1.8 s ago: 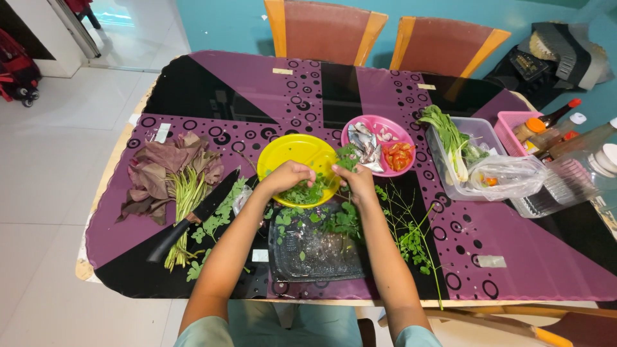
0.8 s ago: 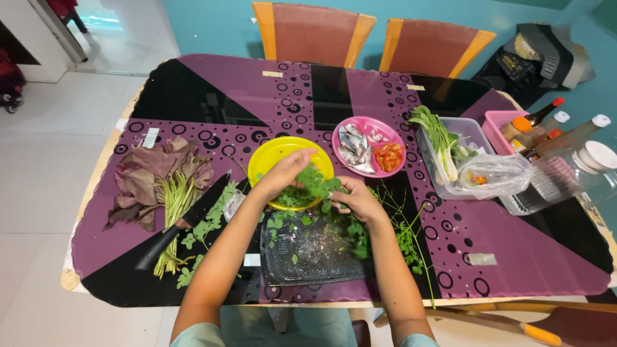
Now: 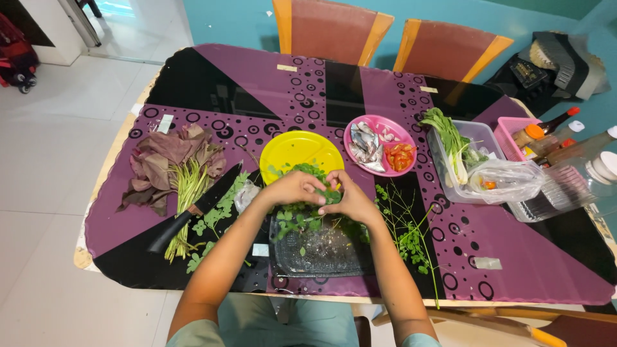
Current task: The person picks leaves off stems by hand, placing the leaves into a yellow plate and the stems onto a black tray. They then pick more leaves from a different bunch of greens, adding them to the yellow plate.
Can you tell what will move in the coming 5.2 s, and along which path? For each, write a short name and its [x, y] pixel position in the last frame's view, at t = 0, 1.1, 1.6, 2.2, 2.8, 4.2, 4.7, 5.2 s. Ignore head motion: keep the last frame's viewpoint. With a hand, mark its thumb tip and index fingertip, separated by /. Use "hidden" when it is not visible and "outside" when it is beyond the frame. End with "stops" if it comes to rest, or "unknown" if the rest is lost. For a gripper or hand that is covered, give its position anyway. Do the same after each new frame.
small moringa branch: [320, 204] [323, 209] [327, 216] [381, 234] [387, 236] stops
left hand: [321, 203]/[323, 195] [321, 201]/[322, 196] [328, 210]/[326, 209] [327, 209]/[320, 216] [320, 162]/[325, 163] [355, 227]/[348, 216] [321, 166]/[321, 162] [318, 165]/[319, 162]
right hand: [321, 214]/[327, 181] [332, 202]/[332, 206] [327, 219]/[341, 212] [366, 221]/[372, 219] [334, 166]/[326, 160] [339, 155]/[332, 153] [327, 161]/[321, 163] [323, 165]/[321, 164]

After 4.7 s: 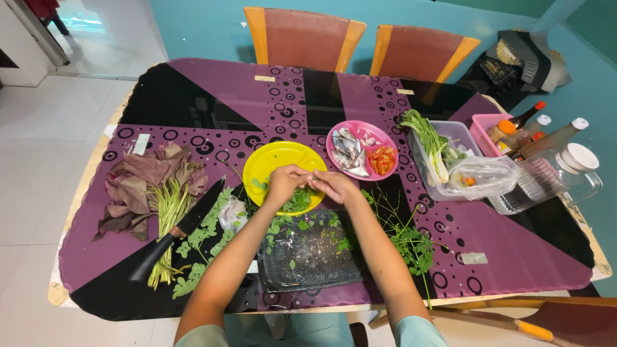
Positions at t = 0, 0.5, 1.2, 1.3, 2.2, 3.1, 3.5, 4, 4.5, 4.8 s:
large leafy moringa branch: [202, 243] [202, 243] [202, 243] [202, 243] [202, 243] [208, 248] [187, 251] [246, 195] [301, 197] [304, 205]
left hand: [310, 179]/[309, 175] [307, 177]/[307, 174] [313, 174]/[312, 174] [312, 174]/[310, 177] [341, 205]/[341, 203] [213, 247]/[209, 244] [208, 241]/[193, 218] [261, 211]/[254, 199] [302, 189]/[304, 185] [288, 182]/[289, 175]
right hand: [316, 172]/[310, 175] [312, 177]/[309, 176] [319, 174]/[318, 175] [317, 173]/[316, 176] [353, 172]/[353, 171] [227, 235]/[225, 230] [209, 223]/[207, 228] [288, 191]/[286, 190] [319, 193]/[315, 191] [323, 200]/[317, 189]

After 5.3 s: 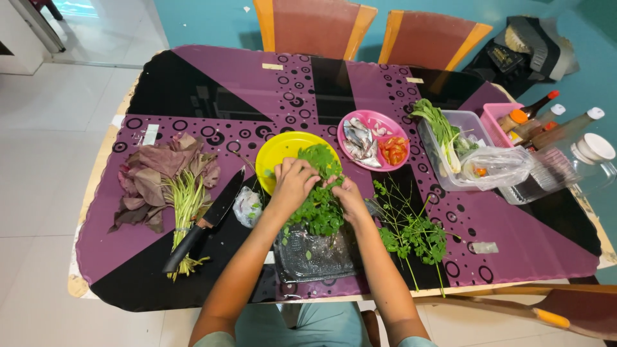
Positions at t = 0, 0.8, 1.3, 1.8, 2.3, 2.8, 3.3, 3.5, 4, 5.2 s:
large leafy moringa branch: [317, 193] [313, 194] [343, 189] [370, 208] [377, 226] stops
left hand: [316, 181]/[314, 174] [318, 177]/[318, 179] [315, 179]/[317, 187] [306, 168]/[309, 172] [314, 166]/[316, 164] [303, 166]/[303, 166] [284, 176]/[277, 180] [282, 202]/[268, 201] [313, 183]/[313, 175] [307, 168]/[305, 170]
right hand: [332, 189]/[329, 181] [324, 174]/[324, 176] [347, 166]/[349, 159] [368, 189]/[367, 196] [319, 168]/[309, 167] [306, 171]/[305, 171] [312, 168]/[305, 170] [318, 172]/[308, 169] [315, 181]/[314, 165] [310, 170]/[317, 174]

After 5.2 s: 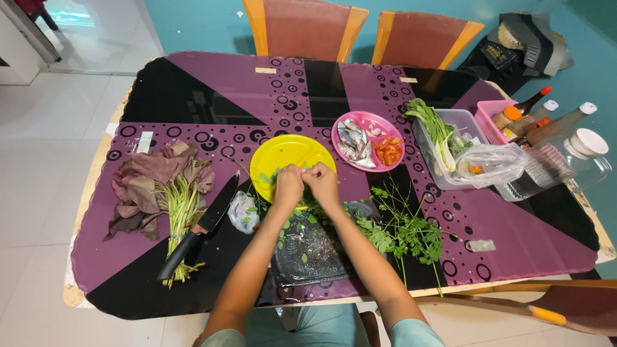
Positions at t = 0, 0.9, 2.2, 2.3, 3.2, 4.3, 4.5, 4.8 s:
large leafy moringa branch: [371, 231] [329, 210] [336, 215] [335, 215] [371, 216] stops
left hand: [301, 170]/[298, 173] [297, 195]/[293, 189] [328, 206]/[327, 204] [327, 208]/[327, 204] [298, 172]/[303, 168] [302, 172]/[305, 166] [306, 178]/[307, 175] [302, 169]/[305, 171]
right hand: [304, 173]/[310, 177] [344, 227]/[342, 221] [335, 209]/[333, 193] [334, 210]/[332, 193] [332, 185]/[350, 160] [311, 177]/[309, 182] [309, 182]/[307, 186] [307, 178]/[309, 187]

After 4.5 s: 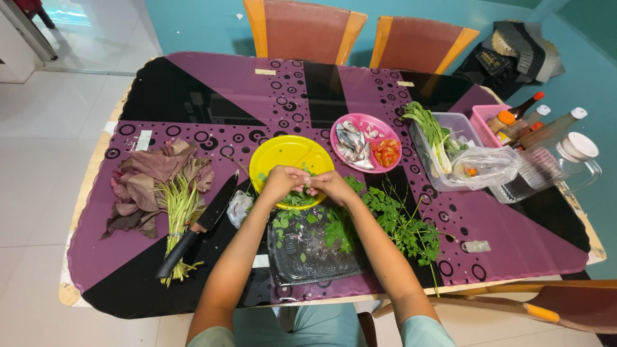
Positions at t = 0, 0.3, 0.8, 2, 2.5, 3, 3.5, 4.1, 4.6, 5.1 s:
large leafy moringa branch: [374, 212] [374, 212] [374, 212] [383, 219] [371, 218] [329, 222] [319, 234] [379, 242] [388, 226] [388, 226]
left hand: [307, 177]/[308, 174] [303, 168]/[305, 170] [282, 169]/[281, 170] [404, 202]/[404, 184] [360, 197]/[355, 191] [323, 173]/[322, 169] [327, 210]/[321, 212] [302, 206]/[300, 217] [310, 176]/[312, 171] [302, 168]/[300, 169]
right hand: [310, 181]/[308, 185] [307, 177]/[310, 186] [296, 181]/[304, 175] [386, 232]/[396, 215] [385, 204]/[382, 199] [346, 203]/[343, 200] [331, 212]/[328, 211] [379, 216]/[373, 215] [315, 178]/[305, 176] [302, 174]/[299, 174]

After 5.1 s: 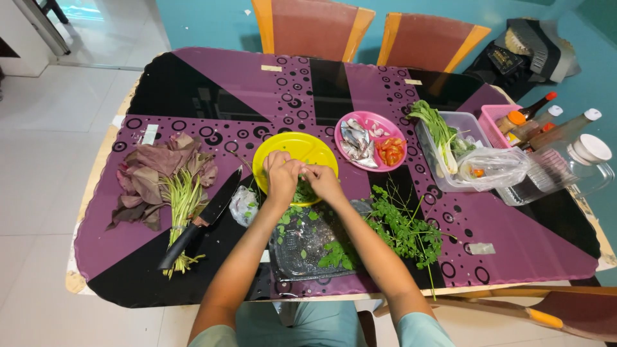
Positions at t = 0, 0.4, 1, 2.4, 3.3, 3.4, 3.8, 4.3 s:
left hand: [302, 165]/[300, 166] [290, 219]/[279, 211] [310, 178]/[308, 162] [297, 167]/[298, 161] [290, 159]/[291, 156] [299, 168]/[299, 168] [300, 165]/[301, 163] [341, 179]/[340, 172]
right hand: [303, 170]/[300, 171] [317, 159]/[308, 159] [309, 176]/[301, 174] [324, 171]/[322, 167] [316, 169]/[317, 166] [315, 167]/[318, 166] [314, 164]/[314, 155] [394, 217]/[406, 205]

